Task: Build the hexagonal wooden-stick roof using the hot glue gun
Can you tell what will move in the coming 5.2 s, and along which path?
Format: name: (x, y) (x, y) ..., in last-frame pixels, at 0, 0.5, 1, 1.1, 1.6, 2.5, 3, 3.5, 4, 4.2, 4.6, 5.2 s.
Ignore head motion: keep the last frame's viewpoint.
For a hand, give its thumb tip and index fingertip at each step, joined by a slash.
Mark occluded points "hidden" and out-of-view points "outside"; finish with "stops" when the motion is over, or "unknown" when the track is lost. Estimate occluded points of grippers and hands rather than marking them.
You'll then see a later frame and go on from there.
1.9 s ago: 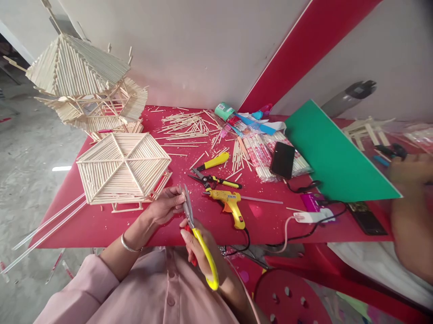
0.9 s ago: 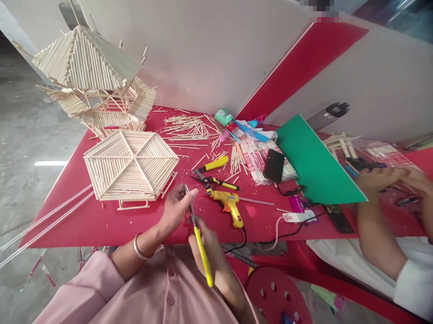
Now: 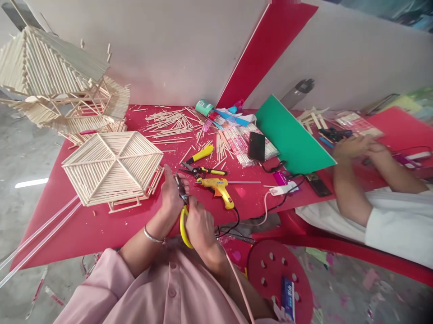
left hand: (165, 163)/(180, 178) (180, 172)/(181, 179) (185, 175)/(185, 179) (185, 176)/(185, 179) (171, 165)/(179, 180) (170, 165)/(174, 180) (172, 176)/(180, 176) (185, 188)/(182, 189) (180, 184)/(180, 183) (177, 182)/(176, 183) (181, 186)/(179, 188) (181, 186)/(177, 188)

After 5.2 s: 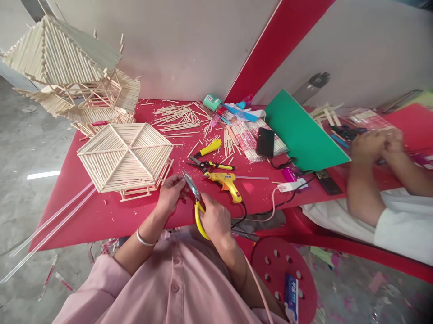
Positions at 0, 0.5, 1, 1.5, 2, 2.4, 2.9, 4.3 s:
short wooden stick piece: (183, 178) (183, 179) (185, 186) (185, 194) (182, 197) (185, 192) (190, 181) (185, 194)
left hand: (190, 178)/(185, 181) (188, 178)/(184, 181) (188, 184)/(183, 189) (186, 191)/(182, 199) (183, 193)/(180, 202) (186, 191)/(182, 199) (191, 181)/(187, 187) (186, 189)/(183, 196)
right hand: (201, 205)/(201, 197) (203, 205)/(206, 193) (199, 206)/(200, 192) (190, 197)/(185, 193) (188, 195)/(183, 195) (204, 196)/(199, 192) (223, 159)/(219, 157) (223, 189)/(230, 180)

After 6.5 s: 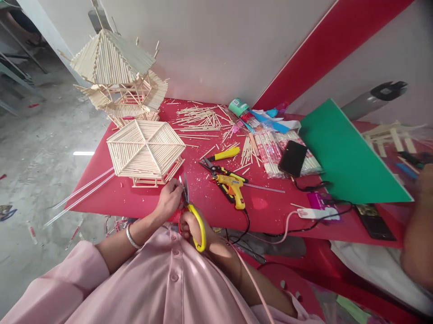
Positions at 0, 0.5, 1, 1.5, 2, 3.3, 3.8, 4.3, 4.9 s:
scissors with yellow and red handles: (189, 210) (190, 203) (196, 202) (201, 201) (184, 195) stops
yellow hot glue gun: (233, 185) (233, 185) (233, 185) (233, 185) (233, 185) (232, 185) (243, 180) (203, 173) (197, 174)
short wooden stick piece: (181, 181) (182, 183) (185, 186) (187, 190) (185, 193) (163, 196) (139, 192) (142, 191) (146, 190)
left hand: (180, 187)/(179, 191) (183, 181)/(184, 186) (185, 179)/(185, 187) (190, 186)/(184, 195) (184, 191)/(181, 198) (162, 191)/(158, 196) (134, 187)/(137, 184) unknown
right hand: (177, 215)/(182, 214) (175, 201)/(169, 205) unknown

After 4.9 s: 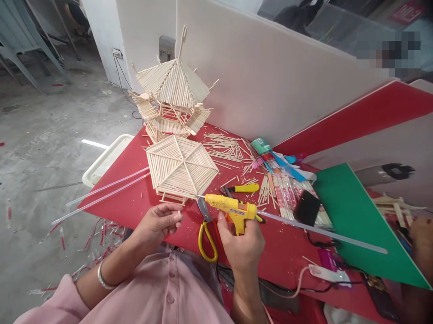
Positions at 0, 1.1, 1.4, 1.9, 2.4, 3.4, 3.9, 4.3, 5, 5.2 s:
yellow hot glue gun: (233, 210) (233, 208) (233, 208) (232, 210) (273, 226) (250, 230) stops
short wooden stick piece: (180, 213) (190, 212) (190, 212) (190, 211) (197, 218) (203, 221) (196, 208) (197, 199) (198, 198) (200, 198)
left hand: (183, 215)/(179, 211) (193, 214)/(186, 213) (193, 214)/(186, 213) (194, 212)/(186, 212) (202, 216)/(192, 217) (207, 216)/(197, 223) (197, 204)/(191, 214) (194, 199)/(189, 211) stops
right hand: (222, 211)/(233, 213) (227, 213)/(232, 214) (227, 215)/(232, 214) (224, 214)/(230, 216) (265, 230)/(261, 238) (206, 227)/(206, 224) (201, 212)/(199, 209) (200, 201)/(200, 198) (201, 200)/(199, 195) (204, 202)/(202, 193)

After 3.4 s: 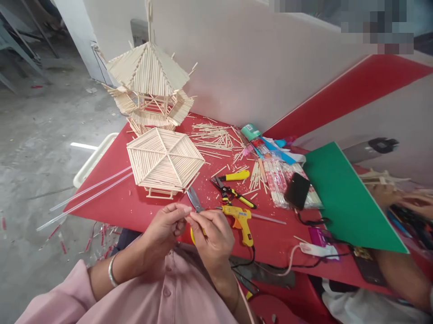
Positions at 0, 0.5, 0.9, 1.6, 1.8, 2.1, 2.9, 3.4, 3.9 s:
short wooden stick piece: (189, 212) (182, 200) (182, 192) (184, 190) (186, 190) (184, 189) (193, 192) (204, 213) (241, 213)
left hand: (193, 207)/(185, 215) (182, 197)/(177, 207) (179, 192)/(176, 204) (180, 193)/(177, 203) (179, 192)/(176, 203) (179, 192)/(177, 202) (183, 197)/(182, 203) (199, 215)/(197, 218) (199, 211)/(201, 214)
right hand: (193, 218)/(192, 215) (188, 204)/(185, 201) (186, 193)/(186, 190) (187, 192)/(185, 187) (189, 194)/(187, 185) (187, 191)/(184, 187) (197, 198)/(193, 190) (208, 215)/(206, 218) (242, 215)/(239, 213)

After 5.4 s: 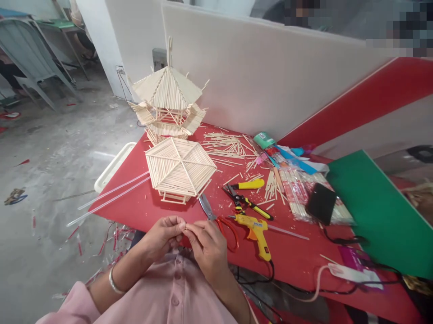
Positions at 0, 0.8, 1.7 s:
short wooden stick piece: (185, 227) (185, 203) (188, 222)
left hand: (187, 223)/(182, 231) (162, 198)/(166, 193) (185, 223)/(183, 233)
right hand: (190, 228)/(186, 227) (188, 206)/(186, 207) (195, 222)/(192, 220)

